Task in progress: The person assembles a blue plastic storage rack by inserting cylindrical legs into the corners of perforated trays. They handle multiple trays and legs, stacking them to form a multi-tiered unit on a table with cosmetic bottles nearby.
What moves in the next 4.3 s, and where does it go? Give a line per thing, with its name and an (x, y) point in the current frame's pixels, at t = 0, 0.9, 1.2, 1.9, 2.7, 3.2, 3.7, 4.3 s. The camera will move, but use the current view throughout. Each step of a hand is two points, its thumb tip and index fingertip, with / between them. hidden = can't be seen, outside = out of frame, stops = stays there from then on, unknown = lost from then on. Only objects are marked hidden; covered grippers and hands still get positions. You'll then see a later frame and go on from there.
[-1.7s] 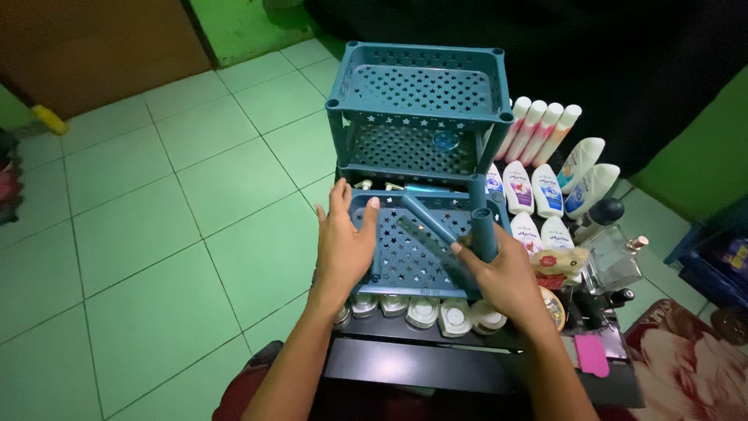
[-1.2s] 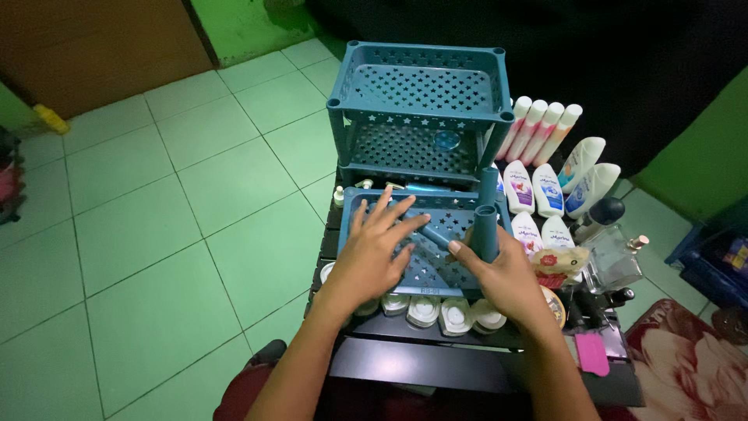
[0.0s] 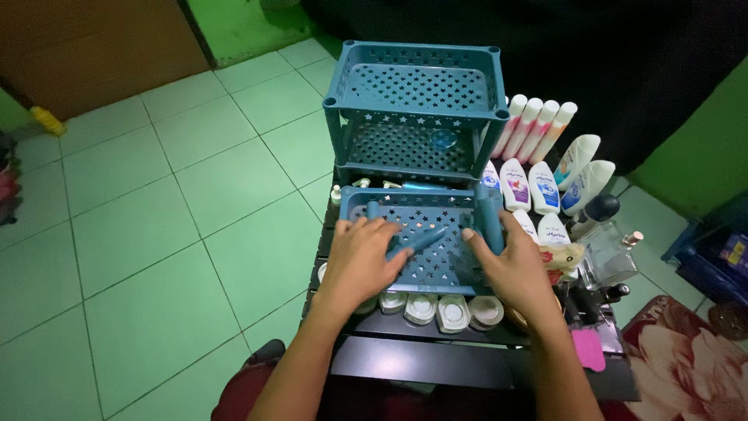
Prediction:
blue perforated tray: (418, 241) (420, 241) (422, 240) (424, 239) (424, 242) (436, 239) stops
blue cylindrical leg: (373, 215) (370, 218) (366, 233) stops
blue cylindrical leg: (490, 225) (468, 241) stops
blue cylindrical leg: (482, 193) (482, 210) (476, 225) (484, 236) stops
left hand: (409, 253)/(399, 229) (399, 233)/(391, 225) (397, 231)/(389, 224) (390, 228)/(382, 232) (354, 211)/(352, 210) (334, 188)/(327, 176) (354, 192)/(346, 181) (362, 194)/(355, 188)
right hand: (465, 233)/(488, 218) (478, 229)/(489, 211) (490, 224)/(499, 207) (470, 225)/(477, 217) (472, 204)/(475, 201) (442, 155)/(447, 156) (482, 149)/(502, 134) (478, 133)/(473, 135)

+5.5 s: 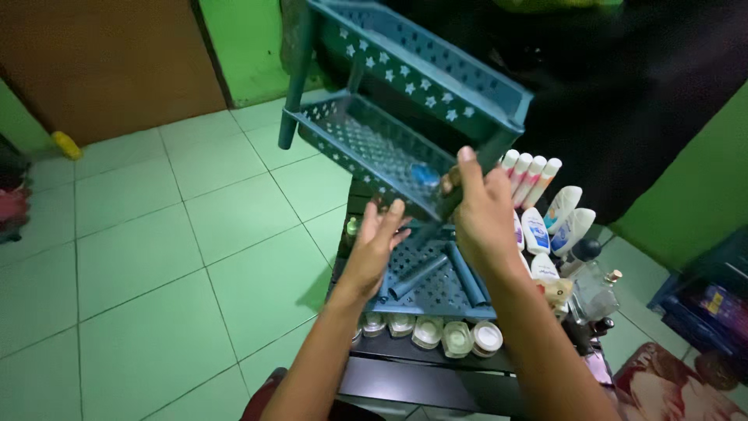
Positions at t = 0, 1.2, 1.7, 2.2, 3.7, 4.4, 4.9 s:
blue star-perforated tray: (421, 64) (481, 99) (503, 106) (468, 95) (503, 101) (493, 110) (505, 113)
blue perforated tray with sticker: (376, 152) (425, 169) (438, 182) (428, 177) (450, 188) (440, 190) (445, 193)
blue cylindrical leg: (299, 64) (355, 90) (378, 88) (359, 84) hidden hidden hidden
blue cylindrical leg: (479, 166) (532, 188) (522, 211) (432, 195) (420, 171) (400, 167) (412, 170)
blue cylindrical leg: hidden (530, 160) (551, 177) (537, 158) (515, 171) (487, 180) (480, 189)
left hand: (396, 205)/(394, 194) (411, 182)/(415, 194) (409, 187)/(427, 200) (391, 184)/(409, 202) (447, 208)/(447, 202) (429, 207)/(437, 208) (420, 206)/(433, 211)
right hand: (463, 152)/(454, 174) (440, 144)/(432, 174) (417, 162)/(439, 184) (448, 203)/(445, 197) (480, 167)/(490, 178) (455, 177)/(470, 193) (451, 191)/(451, 183)

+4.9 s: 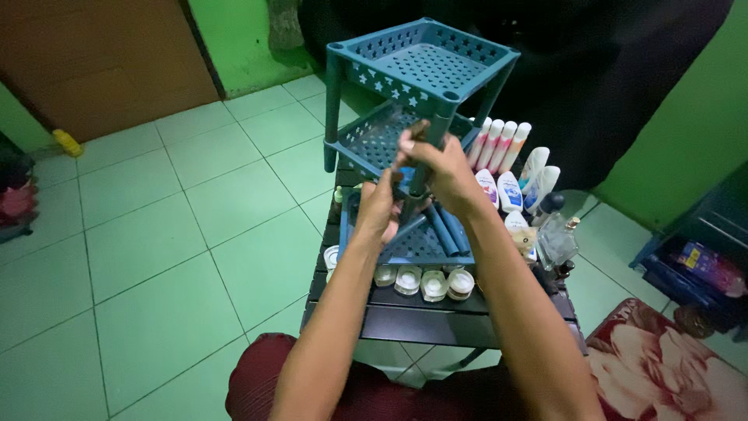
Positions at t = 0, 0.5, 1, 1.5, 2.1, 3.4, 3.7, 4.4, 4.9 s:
blue star-perforated tray: (423, 64) (412, 59) (438, 48) (392, 54) (383, 67) (408, 72) (400, 69) (431, 68) (424, 65)
blue perforated tray with sticker: (392, 140) (395, 141) (392, 131) (361, 125) (357, 136) (373, 139) (370, 138) (402, 149) (388, 144)
blue cylindrical leg: hidden hidden hidden hidden hidden hidden hidden (496, 140) (471, 147)
blue cylindrical leg: (333, 98) (303, 80) hidden hidden hidden hidden hidden hidden hidden
blue cylindrical leg: (431, 143) (349, 141) (319, 77) (270, 70) (267, 84) (302, 75) (297, 72) hidden hidden
blue cylindrical leg: (493, 94) (507, 108) (509, 135) (469, 149) (457, 157) (437, 165) (421, 171) (363, 132) (339, 115)
left hand: (390, 168)/(403, 173) (340, 161)/(370, 170) (314, 171)/(347, 152) (419, 170)/(367, 148) (411, 173)/(393, 160) (407, 175)/(403, 165) (395, 179)/(388, 156) (338, 163)/(377, 155) (407, 174)/(399, 159)
right hand: (407, 146)/(408, 140) (498, 117)/(523, 99) (506, 111)/(502, 117) (456, 135)/(456, 137) (443, 138)/(443, 135) (412, 170)/(413, 171) (437, 182)/(439, 151) (477, 125)/(480, 145) (454, 128)/(471, 116)

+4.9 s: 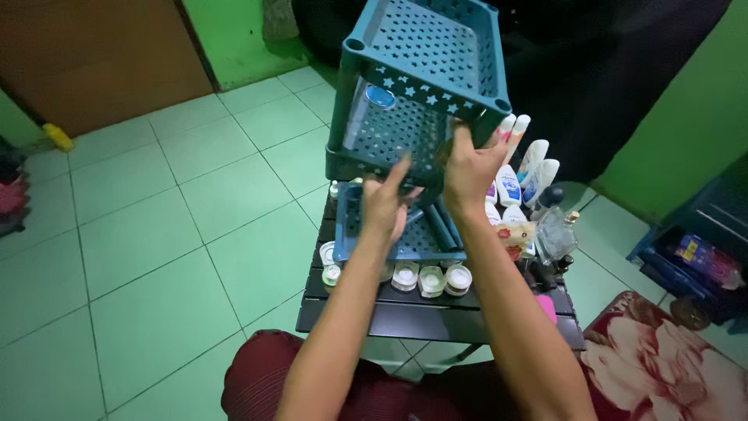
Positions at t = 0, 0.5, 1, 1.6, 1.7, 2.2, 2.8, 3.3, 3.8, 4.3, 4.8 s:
blue star-perforated tray: (430, 53) (420, 64) (442, 67) (428, 68) (426, 68) (435, 70) (436, 65) (436, 82) (431, 86) (439, 93) (449, 81)
blue perforated tray with sticker: (392, 134) (388, 143) (400, 147) (387, 150) (385, 151) (391, 151) (390, 147) (385, 156) (408, 165) (410, 173) (412, 170)
blue cylindrical leg: (477, 138) (465, 147) (453, 158) (430, 167) (426, 168) (441, 173) (442, 173) (432, 189) (368, 188) (359, 190) (377, 260)
blue cylindrical leg: hidden hidden hidden hidden hidden hidden hidden hidden (521, 135) (515, 162) (522, 155)
blue cylindrical leg: (341, 103) (337, 114) (346, 100) (329, 104) (326, 104) (336, 99) (331, 99) (329, 116) (318, 98) (329, 95) (325, 80)
left hand: (410, 165)/(402, 149) (407, 167)/(387, 154) (405, 174)/(403, 156) (389, 172)/(383, 153) (387, 174)/(380, 154) (389, 182)/(384, 166) (386, 176)/(368, 161) (385, 176)/(372, 164) (355, 172)/(357, 164) (354, 169)/(361, 169) (358, 181)/(358, 174)
right hand: (460, 118)/(478, 106) (441, 143)/(453, 136) (427, 165)/(454, 169) (469, 129)/(434, 129) (514, 117)/(442, 115) (472, 100)/(453, 101) (474, 95)/(451, 97) (488, 109)/(446, 104) (511, 129)/(531, 115) (518, 136)/(519, 136) (523, 127)/(529, 130)

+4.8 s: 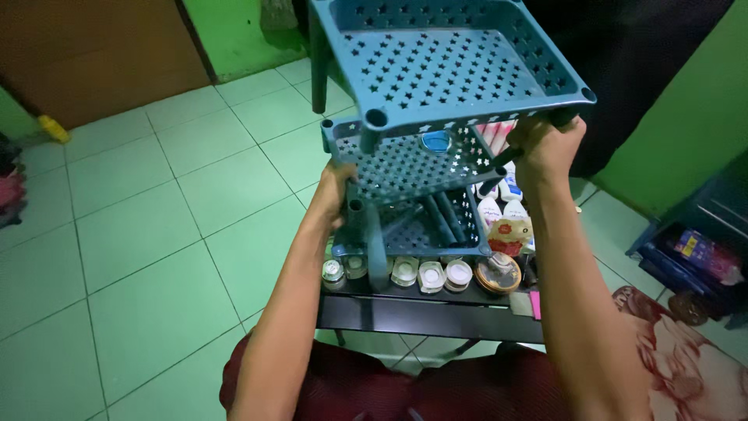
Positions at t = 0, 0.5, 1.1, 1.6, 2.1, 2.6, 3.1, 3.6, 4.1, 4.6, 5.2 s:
blue star-perforated tray: (450, 64) (470, 61) (517, 36) (492, 48) (451, 65) (434, 87) (440, 96) (438, 100) (424, 109) (429, 87) (391, 93)
blue perforated tray with sticker: (411, 159) (402, 151) (389, 98) (395, 87) (389, 109) (398, 128) (401, 132) (404, 103) stops
blue cylindrical leg: (526, 143) (532, 151) (550, 131) (540, 137) (515, 148) (501, 162) (505, 170) (505, 172) (499, 174) (502, 174) (478, 173)
blue cylindrical leg: (319, 64) (336, 54) (362, 18) (365, 25) (339, 51) (333, 79) (341, 88) (338, 94) (320, 125) hidden hidden
left hand: (356, 170)/(356, 164) (354, 166)/(356, 157) (343, 126)/(334, 121) (347, 113)/(353, 123) (347, 132)/(349, 143) (353, 139)/(350, 141) (346, 129)/(345, 132) (306, 106)/(310, 109) (385, 160)/(338, 86) (417, 167)/(384, 121) (423, 138)/(416, 123)
right hand: (527, 113)/(535, 116) (541, 115)/(547, 116) (573, 91)/(571, 97) (541, 107)/(548, 105) (512, 122)/(525, 124) (500, 136)/(503, 131) (504, 150)/(510, 142) (499, 148)/(509, 144) (494, 154)/(499, 147) (493, 145)/(497, 139) (464, 167)/(461, 155)

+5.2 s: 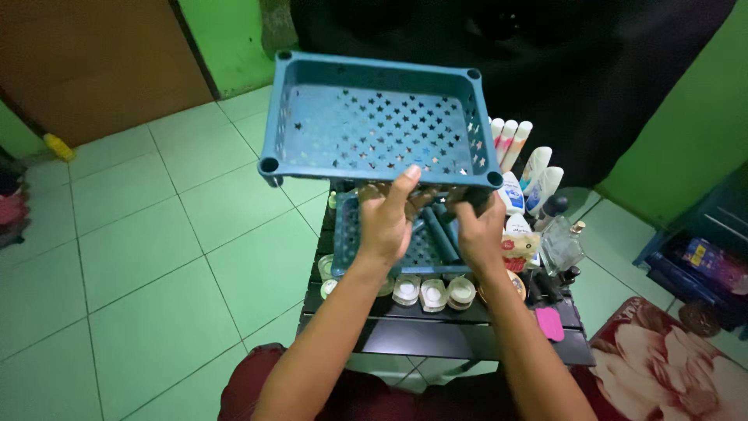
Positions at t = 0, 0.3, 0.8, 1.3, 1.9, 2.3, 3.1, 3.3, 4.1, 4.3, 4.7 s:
blue star-perforated tray: (380, 126) (371, 122) (334, 142) (329, 164) (345, 177) (353, 174) (338, 170) (344, 172) (323, 212) (332, 197) (350, 144)
blue cylindrical leg: (472, 205) (461, 208) (421, 206) (382, 205) stops
blue cylindrical leg: hidden hidden hidden (434, 172) (429, 215) (435, 220) (408, 211) (405, 212) (391, 215) stops
blue cylindrical leg: hidden hidden hidden hidden hidden hidden hidden hidden (423, 147) (431, 155) (439, 169)
left hand: (412, 173)/(405, 158) (393, 173)/(387, 156) (322, 195)/(340, 177) (282, 198)/(312, 178) (272, 188)/(309, 181) (281, 188)/(318, 183) (272, 185)/(314, 177) (276, 186)/(314, 175) (272, 194)/(295, 196) (265, 190)/(292, 184) (311, 222)/(303, 162)
right hand: (458, 198)/(454, 186) (465, 204)/(467, 190) (419, 229)/(416, 199) (436, 205)/(453, 193) (431, 220)/(435, 203) (436, 220)/(445, 204) (410, 229)/(410, 206) (421, 233)/(412, 212) (424, 172)/(423, 160) (430, 168)/(428, 171) (436, 180)/(429, 181)

